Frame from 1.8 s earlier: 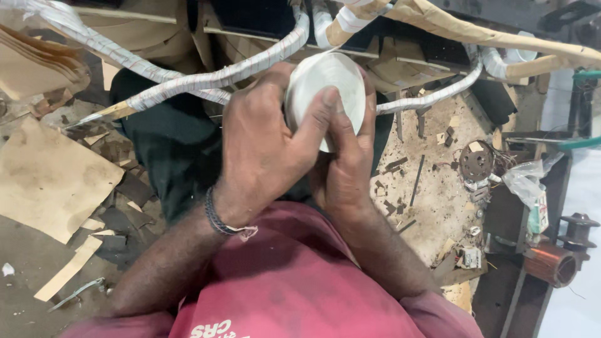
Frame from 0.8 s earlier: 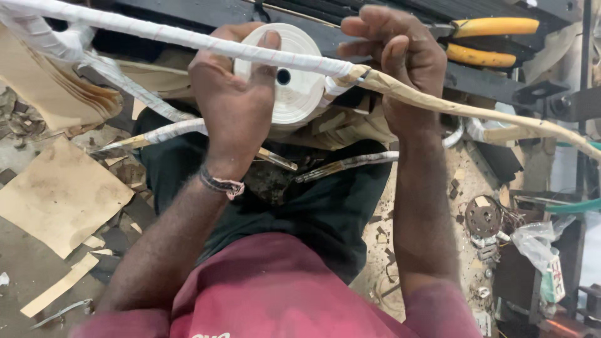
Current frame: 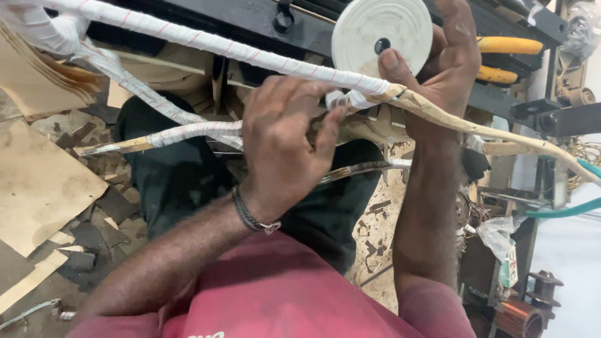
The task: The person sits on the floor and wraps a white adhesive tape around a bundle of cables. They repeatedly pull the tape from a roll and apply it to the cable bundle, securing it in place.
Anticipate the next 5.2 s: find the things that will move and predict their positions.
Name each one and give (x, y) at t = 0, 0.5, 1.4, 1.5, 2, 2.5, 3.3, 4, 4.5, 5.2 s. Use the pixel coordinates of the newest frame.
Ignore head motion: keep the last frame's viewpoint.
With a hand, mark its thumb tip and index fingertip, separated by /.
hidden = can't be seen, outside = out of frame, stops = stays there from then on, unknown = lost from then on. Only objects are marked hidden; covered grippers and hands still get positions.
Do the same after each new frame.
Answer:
white tape roll: (382, 39) (386, 128) (348, 153) (341, 152) (301, 107) (307, 78) (400, 104) (380, 137) (367, 161) (301, 120)
left hand: (339, 108)/(329, 79) (336, 118)/(348, 94) (347, 181)/(320, 145) (336, 174)/(312, 149) (299, 76)/(293, 82) (305, 29)/(292, 28) (348, 112)/(352, 93) (329, 111)/(343, 87) (349, 109)/(354, 87) (294, 100)/(291, 101)
right hand: (380, 56)/outside (397, 123)/(401, 98) (366, 160)/(378, 125) (355, 166)/(372, 129) (427, 91)/(406, 74) (330, 50)/(309, 4) (408, 111)/(424, 68) (391, 145)/(394, 110) (371, 158)/(392, 116) (383, 135)/(381, 122)

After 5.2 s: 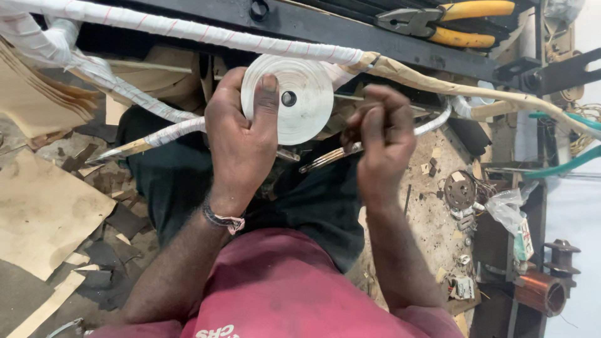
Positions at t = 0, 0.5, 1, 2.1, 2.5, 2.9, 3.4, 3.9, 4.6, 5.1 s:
white tape roll: (287, 98) (291, 57) (326, 2) (374, 103) (367, 107) (332, 112) (296, 97) (295, 77) (391, 15) (417, 56)
left hand: (277, 76)/(276, 82) (274, 25)/(276, 18) (258, 10)/outside (336, 82)/(344, 59) (345, 79)/(336, 67) (325, 113)/(318, 105) (280, 75)/(289, 72) (237, 45)/(251, 28) (338, 57)/(305, 23) (422, 58)/(404, 4)
right hand: (372, 106)/(368, 94) (390, 6)/outside outside (403, 93)/(371, 89) (393, 103)/(368, 96) (347, 135)/(370, 93) (436, 97)/(440, 76) (275, 36)/outside (381, 39)/outside (400, 73)/(430, 17)

